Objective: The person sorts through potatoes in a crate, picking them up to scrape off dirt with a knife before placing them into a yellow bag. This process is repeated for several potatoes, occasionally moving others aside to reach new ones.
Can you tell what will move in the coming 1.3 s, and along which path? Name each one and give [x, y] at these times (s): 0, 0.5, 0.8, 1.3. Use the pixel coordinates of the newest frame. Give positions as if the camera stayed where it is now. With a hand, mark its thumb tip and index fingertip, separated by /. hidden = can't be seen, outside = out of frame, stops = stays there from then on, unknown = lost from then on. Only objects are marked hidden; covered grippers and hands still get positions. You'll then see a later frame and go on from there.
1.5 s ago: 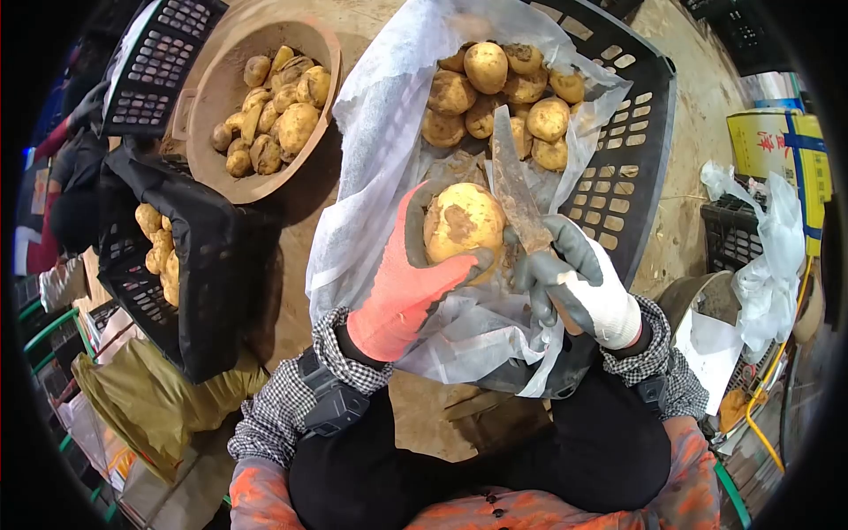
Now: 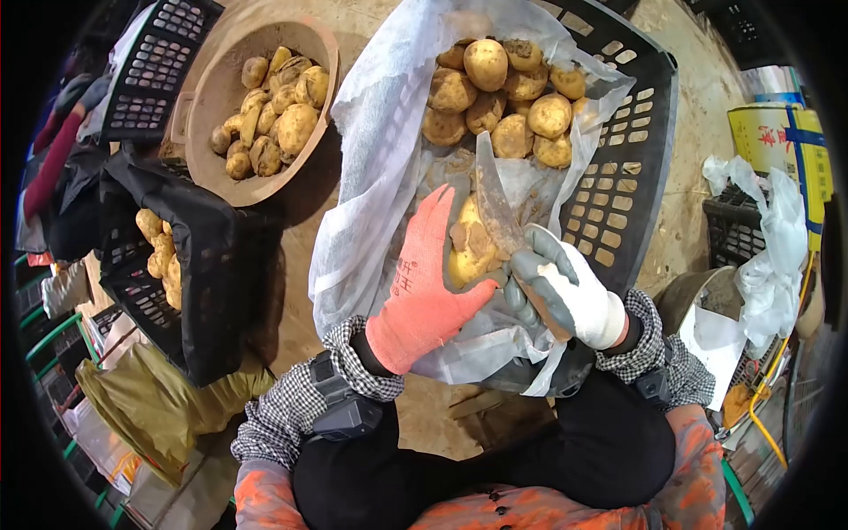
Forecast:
large yellow potato: [473, 242] [475, 257] [476, 237] [510, 270]
dirty knife with wooden handle: [507, 236] [508, 247] [519, 231] [560, 206]
left hand: [479, 280]/[451, 191] [484, 292]/[469, 202] [488, 278]/[467, 194] [502, 270]/[499, 208]
right hand: [528, 275]/[533, 281] [533, 282]/[522, 287] [533, 271]/[517, 268] [552, 238]/[547, 186]

